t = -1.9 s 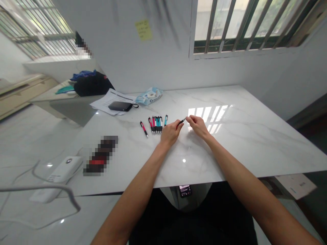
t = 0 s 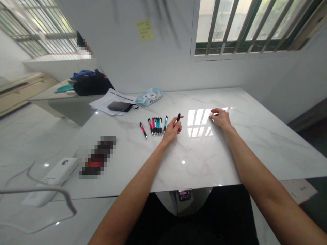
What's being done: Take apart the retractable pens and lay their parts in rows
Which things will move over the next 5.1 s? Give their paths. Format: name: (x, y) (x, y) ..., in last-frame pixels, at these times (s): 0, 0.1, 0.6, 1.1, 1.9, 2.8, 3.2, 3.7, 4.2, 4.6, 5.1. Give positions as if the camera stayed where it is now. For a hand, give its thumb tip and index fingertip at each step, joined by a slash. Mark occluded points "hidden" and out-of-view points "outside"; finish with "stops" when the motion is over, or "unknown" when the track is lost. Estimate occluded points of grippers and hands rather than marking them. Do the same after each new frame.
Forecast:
red retractable pen barrel: (177, 122) (176, 122) (180, 129) stops
black pen grip section: (179, 117) (178, 116) hidden hidden (182, 121) (181, 122) (181, 122) (181, 121) (181, 120) (181, 120) (194, 95)
left hand: (182, 122)/(184, 118) (180, 122)/(183, 121) (180, 134)/(178, 134) (186, 136)/(179, 133) (186, 133)/(185, 133) (188, 132)/(190, 130) (189, 131)/(191, 130) (188, 131)/(190, 129) (188, 132)/(183, 133) (187, 132)/(180, 131) (186, 132)/(179, 131)
right hand: (212, 115)/(211, 112) (210, 113)/(210, 110) (177, 121)/(189, 127) (179, 121)/(189, 127) (179, 126)/(179, 117) (179, 129)/(179, 117) (180, 127)/(178, 119) (180, 125)/(179, 117) (180, 125)/(179, 116) (181, 123)/(179, 111) (193, 99)/(198, 85)

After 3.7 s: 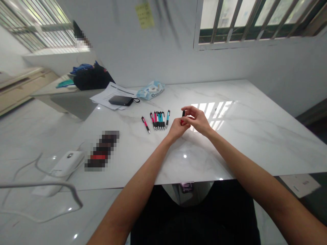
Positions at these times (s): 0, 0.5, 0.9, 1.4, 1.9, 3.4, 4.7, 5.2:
red retractable pen barrel: (182, 122) (182, 122) (182, 122) (183, 122) (179, 119) (183, 122) (170, 115) (171, 116)
black pen grip section: (183, 114) (183, 113) (183, 113) (198, 87) (222, 107) (217, 111) stops
left hand: (191, 125)/(192, 123) (190, 126)/(185, 127) (190, 126)/(183, 125) (189, 126)/(181, 125) (186, 124)/(179, 124) (186, 125)/(185, 125) (178, 113)/(178, 116) (179, 113)/(179, 117)
right hand: (183, 119)/(182, 110) (182, 119)/(182, 109) (183, 116)/(182, 105) (197, 91)/(202, 76) (221, 110)/(221, 105) (192, 108)/(191, 111) (224, 111)/(224, 111) (222, 112)/(221, 113)

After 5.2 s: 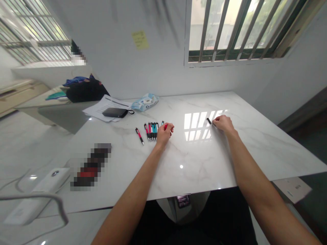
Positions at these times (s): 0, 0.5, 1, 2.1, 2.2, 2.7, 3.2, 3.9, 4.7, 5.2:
red retractable pen barrel: (166, 127) (168, 128) (172, 129) (173, 134) (173, 134) (177, 132) (174, 128) (175, 128) (175, 128) (178, 128)
left hand: (173, 125)/(173, 128) (178, 125)/(178, 128) (181, 128)/(180, 134) (177, 126)/(179, 125) (178, 126)/(178, 124) (174, 122)/(171, 124) (169, 123)/(167, 124) (170, 124)/(167, 125) (171, 124)/(167, 125) (173, 125)/(170, 126)
right hand: (214, 122)/(214, 123) (202, 117)/(201, 115) (181, 131)/(178, 127) (205, 119)/(202, 117) (194, 121)/(193, 121) (185, 125)/(185, 127) (208, 117)/(204, 119) (196, 120)/(193, 121) (209, 120)/(204, 121) (195, 117)/(193, 118)

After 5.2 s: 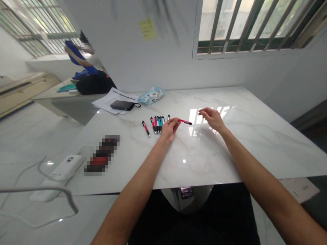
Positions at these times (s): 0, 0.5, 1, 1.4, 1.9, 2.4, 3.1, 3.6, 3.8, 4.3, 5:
red retractable pen barrel: (184, 122) (192, 119) (205, 106) (227, 117) (227, 116) (221, 117) stops
thin pen ink refill: hidden hidden (192, 125) (193, 126) (190, 126) (189, 124) (191, 125) (193, 125) (187, 124) (190, 126) (215, 116)
left hand: (179, 118)/(176, 119) (188, 122)/(186, 122) (189, 123)/(187, 122) (189, 122)/(186, 123) (187, 122)/(185, 122) (187, 121)/(185, 122) (189, 123)/(186, 123) (192, 126)/(187, 124) (193, 127)/(189, 124) (195, 128)/(191, 122) (194, 130)/(191, 121)
right hand: (201, 111)/(199, 112) (193, 117)/(193, 115) (208, 107)/(211, 106) (230, 117)/(230, 116) (227, 117)/(228, 117) (223, 117)/(223, 118) (222, 116)/(220, 117) (211, 117)/(210, 114) (192, 130)/(188, 126) (192, 128)/(191, 127) (216, 115)/(214, 114)

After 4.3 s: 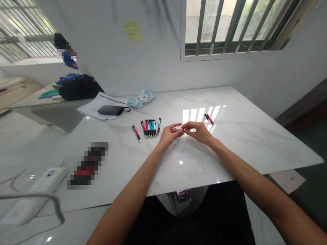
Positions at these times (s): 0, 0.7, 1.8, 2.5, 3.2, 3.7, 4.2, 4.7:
thin pen ink refill: (181, 129) (206, 118) (206, 120) hidden hidden hidden hidden hidden
blue retractable pen: (159, 125) (159, 125) (159, 125) (159, 125) (159, 126) (165, 128) (171, 128) (175, 128)
left hand: (185, 131)/(182, 125) (185, 133)/(183, 123) (184, 134)/(182, 124) (175, 128)/(176, 123) (147, 123)/(151, 118) (151, 122)/(155, 119) (175, 128)/(177, 122) (180, 129)/(181, 126)
right hand: (184, 131)/(182, 130) (207, 117)/(204, 115) (208, 118)/(205, 116) (207, 115)/(204, 115) (164, 131)/(159, 131) (165, 129)/(163, 130) (174, 123)/(177, 123) (179, 120)/(188, 128)

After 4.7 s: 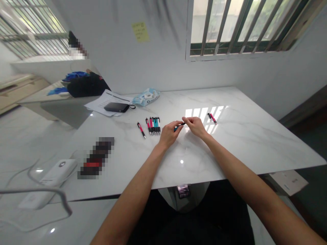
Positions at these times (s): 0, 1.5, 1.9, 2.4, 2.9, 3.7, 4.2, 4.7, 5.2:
blue retractable pen: (179, 125) (172, 129) (171, 129) (172, 128) (178, 123) (181, 123) stops
left hand: (183, 126)/(184, 124) (177, 121)/(180, 125) (176, 120)/(179, 124) (177, 121)/(177, 122) (182, 124)/(180, 124) (183, 125)/(182, 125) stops
right hand: (183, 117)/(192, 126) (205, 112)/(202, 111) (205, 116)/(201, 111) (198, 115)/(193, 112) (178, 121)/(189, 124) (180, 120)/(182, 119) (180, 122)/(180, 117) (180, 122)/(181, 117) (182, 119)/(181, 113)

